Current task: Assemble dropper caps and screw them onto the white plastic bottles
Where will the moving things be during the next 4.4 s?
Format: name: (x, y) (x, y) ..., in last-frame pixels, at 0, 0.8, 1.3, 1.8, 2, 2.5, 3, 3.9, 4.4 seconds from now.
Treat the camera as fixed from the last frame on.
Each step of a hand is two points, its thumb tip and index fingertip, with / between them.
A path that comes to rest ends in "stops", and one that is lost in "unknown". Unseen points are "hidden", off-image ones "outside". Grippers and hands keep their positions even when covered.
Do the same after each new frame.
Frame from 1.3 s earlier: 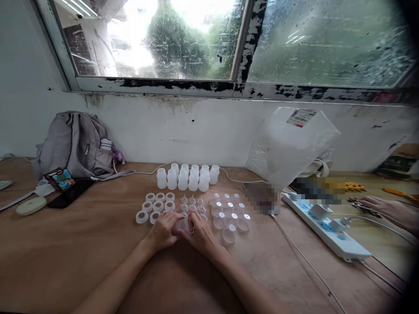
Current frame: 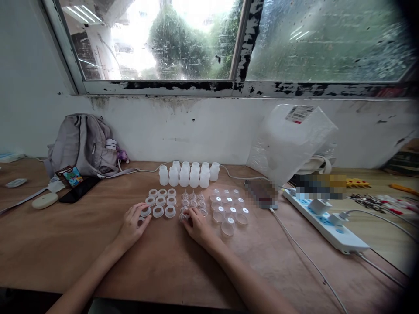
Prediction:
white plastic collar ring: (170, 211) (170, 204) (169, 206) (174, 202) (177, 203) (179, 204) (182, 206) (188, 201) (187, 201)
clear silicone nipple: hidden hidden (194, 210) (194, 207) (189, 210) (186, 211) (185, 211) (189, 209) (187, 207)
left hand: (149, 216)/(150, 206) (176, 208)/(180, 203) (176, 212)/(178, 207) (180, 209)/(181, 200) (183, 214)/(183, 203) (184, 215)/(185, 205) (186, 218)/(186, 208) (185, 213)/(187, 205) (185, 210)/(185, 206)
right hand: (186, 220)/(183, 215) (186, 219)/(184, 214) (196, 213)/(193, 207) (195, 207)/(192, 205) (191, 211)/(189, 208) (186, 216)/(184, 209) (188, 212)/(189, 204) (187, 212)/(191, 205) (190, 207)/(190, 204)

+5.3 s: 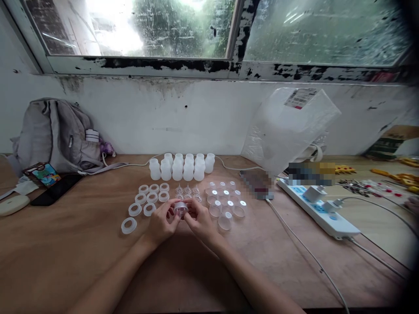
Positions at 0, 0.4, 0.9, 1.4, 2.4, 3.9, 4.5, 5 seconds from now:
left hand: (178, 213)/(181, 202) (177, 212)/(181, 204) (179, 213)/(179, 206) (180, 209)/(180, 210) (181, 212)/(178, 213) (178, 211)/(178, 211) (178, 209)/(179, 204) (181, 210)/(180, 201)
right hand: (185, 213)/(181, 205) (185, 214)/(180, 206) (183, 212)/(181, 208) (184, 208)/(181, 212) (184, 210)/(182, 213) (184, 212)/(182, 212) (185, 206)/(184, 207) (186, 205)/(188, 205)

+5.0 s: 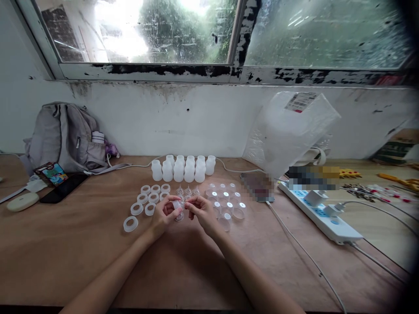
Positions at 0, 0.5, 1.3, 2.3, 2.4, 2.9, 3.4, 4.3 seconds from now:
white plastic collar ring: (177, 207) (180, 203) (192, 203) (190, 203) (190, 203) (188, 202) (188, 202) (192, 201)
clear silicone nipple: (183, 205) (185, 202) (197, 199) (194, 202) (194, 202) (192, 200) (192, 199) (196, 198)
white plastic bottle: (157, 171) (158, 169) (161, 198) (178, 208) (178, 208) (177, 208) (176, 210) (181, 211)
left hand: (180, 209)/(180, 201) (162, 167)/(160, 159) (159, 189)/(151, 179) (182, 216)/(179, 198) (181, 216)/(180, 200) (181, 215)/(180, 196) (182, 217)/(182, 196) (189, 218)/(185, 199)
right hand: (186, 204)/(188, 205) (188, 200)/(190, 204) (200, 194)/(202, 203) (196, 195)/(199, 201) (196, 196)/(200, 203) (193, 199)/(192, 192) (187, 203)/(190, 202) (189, 200)/(191, 200)

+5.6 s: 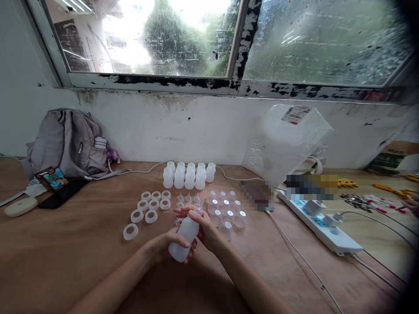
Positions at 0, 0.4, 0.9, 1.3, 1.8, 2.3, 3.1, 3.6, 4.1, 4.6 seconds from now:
white plastic collar ring: (194, 217) (195, 219) (196, 220) (188, 207) (187, 205) (190, 207) (196, 215) (194, 226) (194, 226) (157, 169)
clear silicone nipple: (197, 213) (198, 214) (200, 216) (192, 203) (190, 201) (195, 205) (201, 213) (201, 226) (201, 225) (156, 162)
white plastic bottle: (184, 239) (188, 238) (188, 230) (182, 216) (180, 214) (179, 214) (182, 219) (180, 227) (181, 228) (159, 186)
clear plastic dome cap: hidden (216, 219) (216, 219) (214, 218) (213, 218) (202, 199) (204, 213) (203, 226) (203, 225) (156, 161)
left hand: (191, 246)/(198, 239) (196, 248)/(196, 240) (189, 237)/(190, 216) (190, 224)/(181, 207) (187, 219)/(179, 205) (186, 220)/(182, 205) (190, 230)/(186, 212) (188, 239)/(187, 218) (187, 240)/(188, 218) (155, 184)/(161, 185)
right hand: (189, 213)/(184, 214) (188, 216)/(190, 216) (188, 215)/(186, 216) (209, 206)/(210, 204) (213, 217)/(211, 212) (212, 196)/(210, 190) (207, 198)/(201, 206) (197, 207)/(193, 217) (195, 211)/(192, 218) (197, 203)/(186, 213)

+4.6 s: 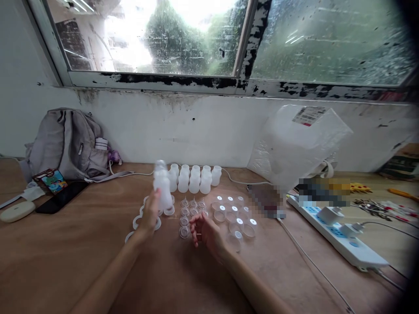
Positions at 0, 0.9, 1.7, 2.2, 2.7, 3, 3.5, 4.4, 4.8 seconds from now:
white plastic collar ring: (130, 237) (130, 237) (139, 236) (196, 219) (195, 219) (197, 220) (199, 222) (197, 220) (198, 218)
clear silicone nipple: (184, 232) (184, 232) (186, 231) (202, 218) (198, 220) (199, 220) (199, 223) (196, 219) (198, 216)
white plastic bottle: (163, 192) (161, 181) stops
left hand: (159, 190)/(166, 190) (163, 184)/(155, 170) (149, 239)/(144, 227) (202, 222)/(202, 210) (198, 223)/(196, 210) (200, 228)/(196, 219) (202, 231)/(198, 215) (194, 223)/(194, 209) (195, 223)/(195, 214)
right hand: (204, 211)/(193, 222) (193, 220)/(193, 226) (189, 235)/(188, 230) (203, 222)/(202, 213) (199, 224)/(203, 214) (205, 226)/(205, 218) (203, 225)/(200, 219) (202, 220)/(201, 215) (203, 221)/(201, 214)

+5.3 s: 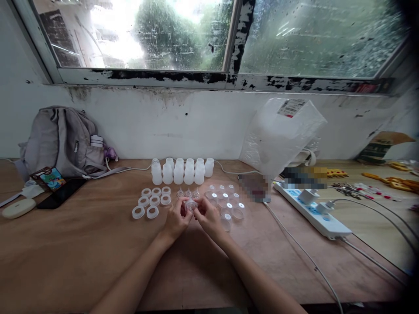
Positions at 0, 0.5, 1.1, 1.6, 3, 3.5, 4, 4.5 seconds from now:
left hand: (189, 209)/(190, 201) (190, 207)/(190, 203) (190, 206)/(190, 209) (190, 208)/(191, 207) (186, 209)/(187, 201) (190, 214)/(190, 201) (188, 214)/(186, 202) (173, 191)/(173, 188)

